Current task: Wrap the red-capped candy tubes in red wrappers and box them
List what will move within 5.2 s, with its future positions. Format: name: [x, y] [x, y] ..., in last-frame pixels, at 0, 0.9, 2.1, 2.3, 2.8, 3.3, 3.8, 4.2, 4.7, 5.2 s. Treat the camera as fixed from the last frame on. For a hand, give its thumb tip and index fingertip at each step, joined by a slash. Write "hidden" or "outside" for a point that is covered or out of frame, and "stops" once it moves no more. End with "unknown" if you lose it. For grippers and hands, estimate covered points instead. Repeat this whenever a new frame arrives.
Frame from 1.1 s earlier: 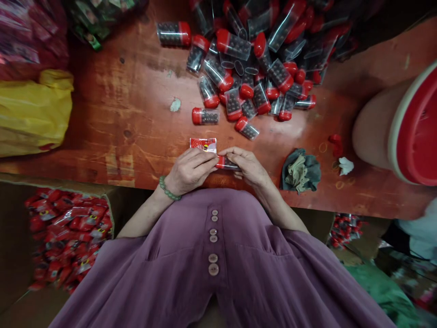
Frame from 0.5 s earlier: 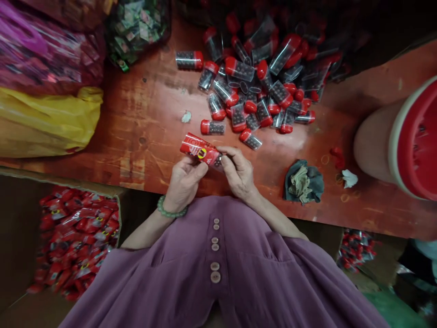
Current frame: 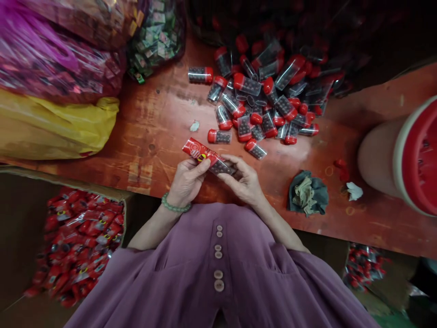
red-capped candy tube: [220, 165] [213, 161] [34, 245] hidden hidden hidden hidden hidden hidden hidden
red printed wrapper: [199, 152] [193, 147] [31, 246] hidden hidden hidden hidden hidden hidden hidden
red-capped candy tube: [256, 149] [256, 149] [256, 149] [256, 149] [256, 149] [255, 149] [260, 156] [258, 164] [252, 169] [244, 173]
left hand: [214, 161]/[212, 160] [205, 155]/[208, 154] [84, 239]/[75, 236] unknown
right hand: [218, 174]/[218, 157] [209, 175]/[215, 154] [220, 176]/[218, 166] [222, 173]/[216, 170] [222, 173]/[216, 171] [251, 152]/[257, 142] [253, 161]/[256, 146] [260, 173]/[256, 156] [251, 176]/[246, 158] [236, 175]/[237, 162]

